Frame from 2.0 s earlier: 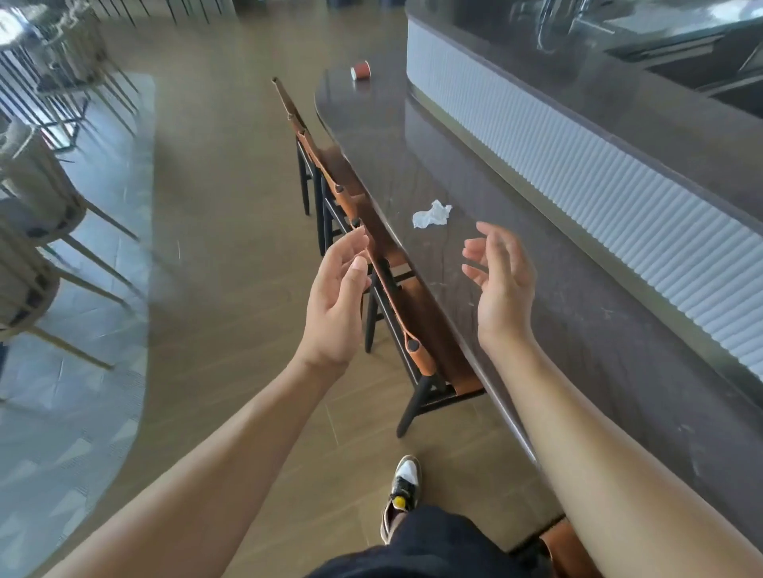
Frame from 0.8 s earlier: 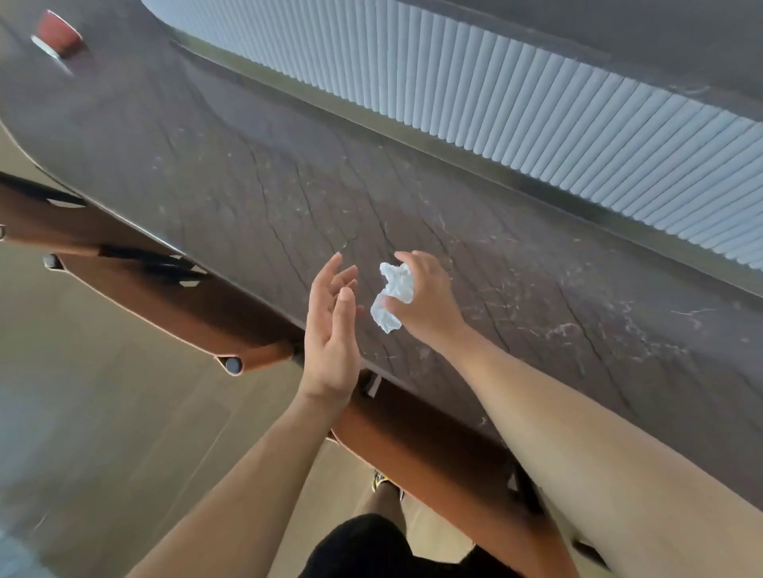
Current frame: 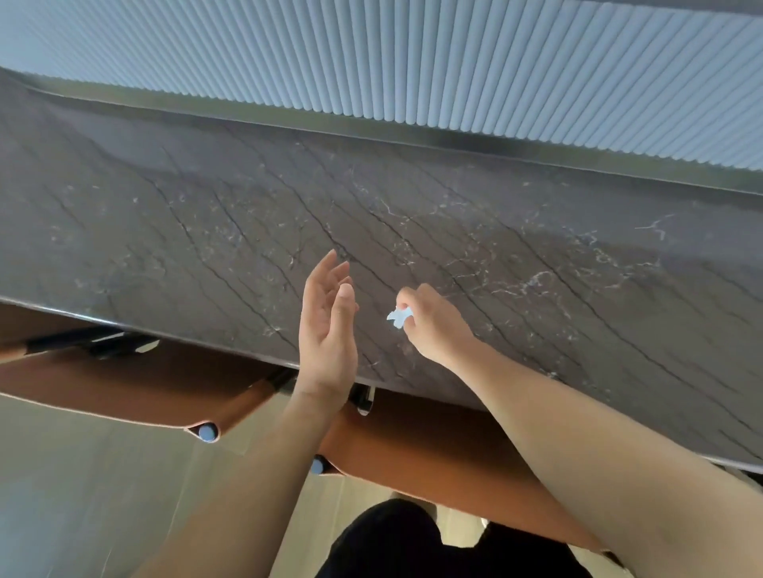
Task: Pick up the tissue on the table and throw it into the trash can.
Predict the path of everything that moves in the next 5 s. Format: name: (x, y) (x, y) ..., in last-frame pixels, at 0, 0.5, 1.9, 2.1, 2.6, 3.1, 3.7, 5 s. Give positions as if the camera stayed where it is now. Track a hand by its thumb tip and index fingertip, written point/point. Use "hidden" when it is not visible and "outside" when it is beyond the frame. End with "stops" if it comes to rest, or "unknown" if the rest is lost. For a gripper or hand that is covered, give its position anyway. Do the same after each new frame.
crumpled white tissue: (399, 317) (694, 340) hidden hidden hidden hidden hidden hidden
left hand: (343, 283)/(339, 251) (701, 306)/(708, 240) unknown
right hand: (416, 314)/(405, 306) (695, 343)/(716, 335) unknown

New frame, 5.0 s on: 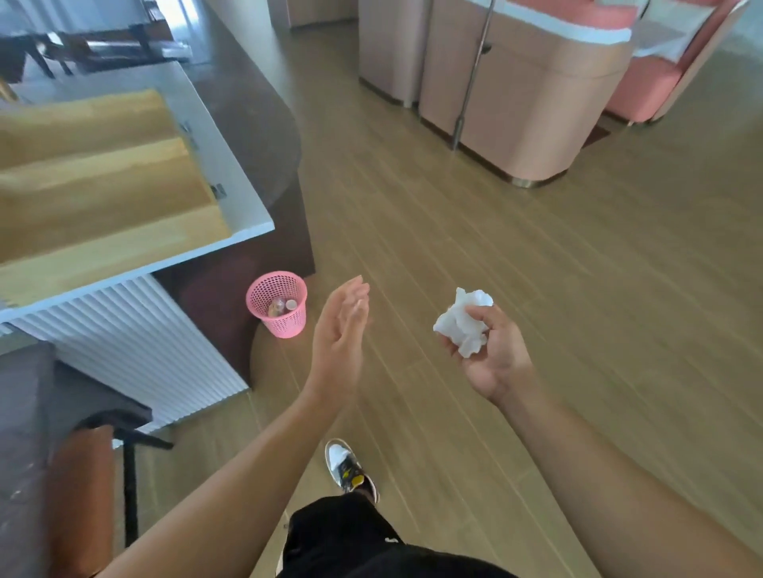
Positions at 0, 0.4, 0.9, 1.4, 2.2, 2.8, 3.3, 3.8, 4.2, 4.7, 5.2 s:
crumpled white tissue: (463, 321) (378, 203) (328, 178) (313, 192) (288, 247) (294, 240) hidden hidden hidden hidden hidden
left hand: (363, 298)/(368, 279) (315, 205)/(314, 193) (291, 197)/(284, 186) (295, 214)/(286, 211) (284, 257)/(276, 252) (279, 255)/(273, 247) (276, 281)/(262, 283) (248, 404)/(221, 409) outside unknown
right hand: (465, 312)/(455, 297) (383, 208)/(375, 201) (327, 194)/(324, 189) (307, 201)/(303, 209) (282, 250)/(283, 254) (282, 233)/(279, 232) (282, 253)/(275, 257) (231, 305)/(216, 319) (74, 558)/outside unknown

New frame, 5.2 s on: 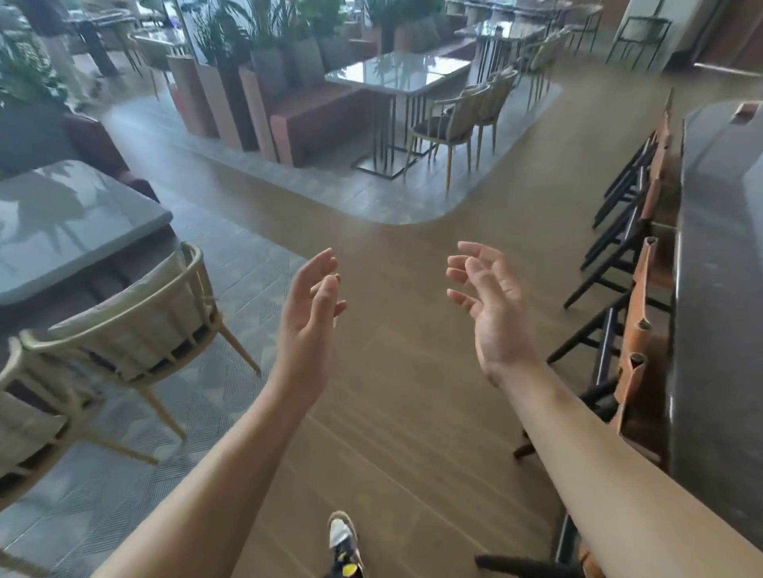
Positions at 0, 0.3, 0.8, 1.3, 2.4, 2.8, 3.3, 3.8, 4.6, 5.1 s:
left hand: (327, 279)/(332, 253) (332, 185)/(339, 170) (351, 103)/(356, 96) (382, 72)/(384, 67) (369, 35)/(372, 32) (393, 27)/(396, 26) (426, 24)/(429, 22) (456, 14)/(460, 12) (519, 11)/(522, 11) (530, 14)/(532, 12)
right hand: (467, 261)/(457, 248) (427, 171)/(421, 164) (416, 108)/(413, 104) (433, 62)/(429, 63) (401, 32)/(399, 34) (424, 22)/(421, 24) (452, 18)/(450, 20) (478, 8)/(477, 9) (543, 10)/(542, 11) (556, 10)/(553, 10)

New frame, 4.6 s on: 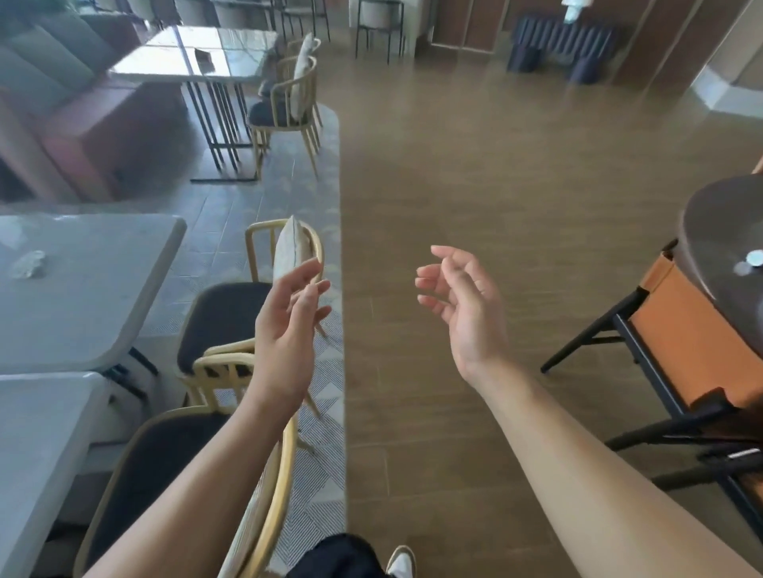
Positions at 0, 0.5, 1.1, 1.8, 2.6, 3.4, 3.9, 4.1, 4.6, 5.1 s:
crumpled white tissue: (27, 265) (27, 265) (27, 265) (27, 265) (27, 265) (27, 265) (27, 265) (32, 272) (57, 225) (113, 151)
left hand: (307, 283)/(318, 263) (317, 163)/(322, 152) (298, 89)/(298, 86) (258, 52)/(252, 49) (117, 63)/(101, 66) (26, 118)/(14, 133) (32, 182)/(22, 201) (41, 193)/(32, 209) (59, 172)/(52, 190) (140, 115)/(137, 127)
right hand: (445, 261)/(430, 253) (410, 147)/(399, 144) (359, 76)/(352, 80) (301, 29)/(295, 30) (126, 41)/(117, 44) outside (39, 244)/(20, 263) (37, 258)/(35, 274) (64, 223)/(63, 226) (129, 153)/(122, 150)

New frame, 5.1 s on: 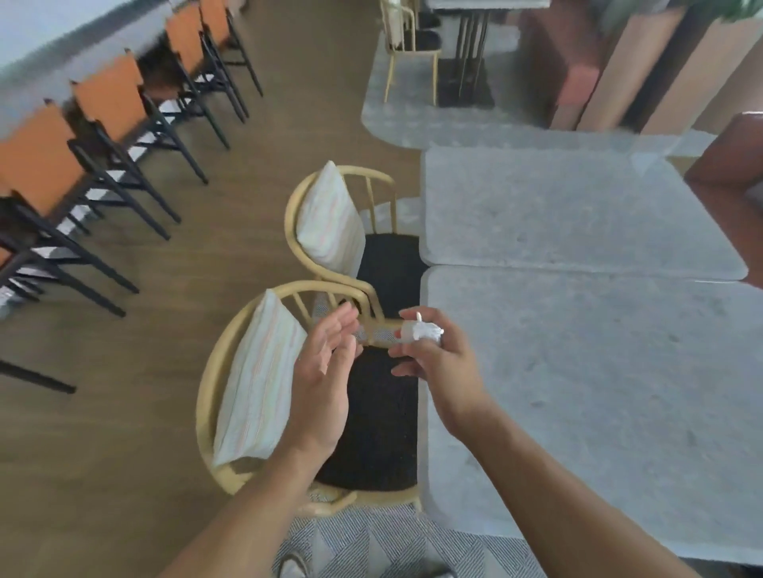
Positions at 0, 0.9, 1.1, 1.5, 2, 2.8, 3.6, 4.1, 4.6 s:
crumpled white tissue: (421, 331) (102, 302) (92, 268) (97, 179) (131, 110) (184, 32) outside outside outside
left hand: (352, 330)/(354, 303) outside outside outside (33, 87)/(41, 80) (125, 12)/(131, 7) outside outside outside
right hand: (402, 345)/(399, 320) (122, 261)/(88, 281) (100, 240)/(75, 248) (98, 164)/(85, 165) (131, 98)/(122, 98) (183, 20)/(181, 23) outside outside outside

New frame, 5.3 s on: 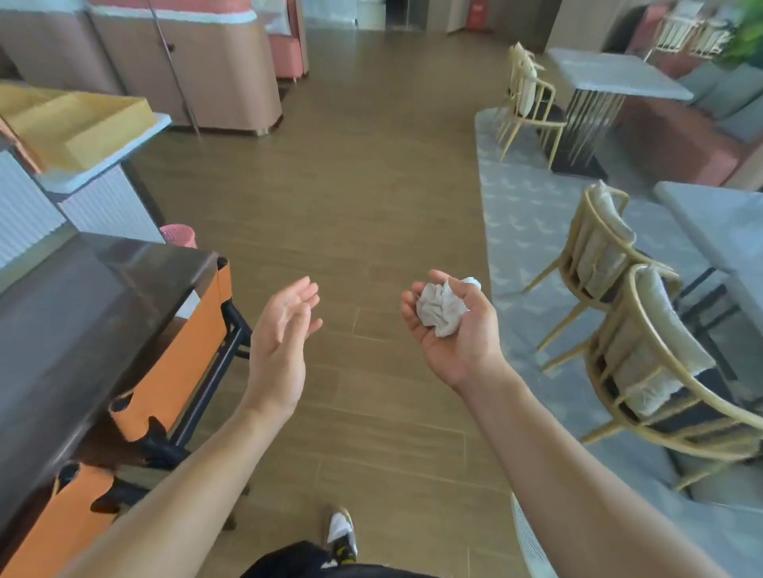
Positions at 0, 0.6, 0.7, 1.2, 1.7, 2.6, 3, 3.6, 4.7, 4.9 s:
crumpled white tissue: (442, 307) (402, 149) (403, 132) (371, 90) (298, 61) (235, 47) (202, 64) (182, 126) (169, 182) (169, 182)
left hand: (302, 299)/(309, 275) (316, 140)/(319, 130) (324, 127)/(324, 119) (309, 96)/(308, 91) (254, 61)/(251, 59) (212, 59)/(206, 59) (190, 73)/(182, 74) (175, 131)/(169, 127) (174, 177)/(169, 170) (174, 171)/(169, 166)
right hand: (444, 288)/(431, 280) (402, 143)/(396, 141) (401, 128)/(396, 127) (368, 90)/(363, 88) (296, 63)/(291, 62) (229, 54)/(226, 57) (197, 72)/(196, 75) (176, 131)/(175, 137) (160, 181)/(163, 190) (161, 167)/(160, 175)

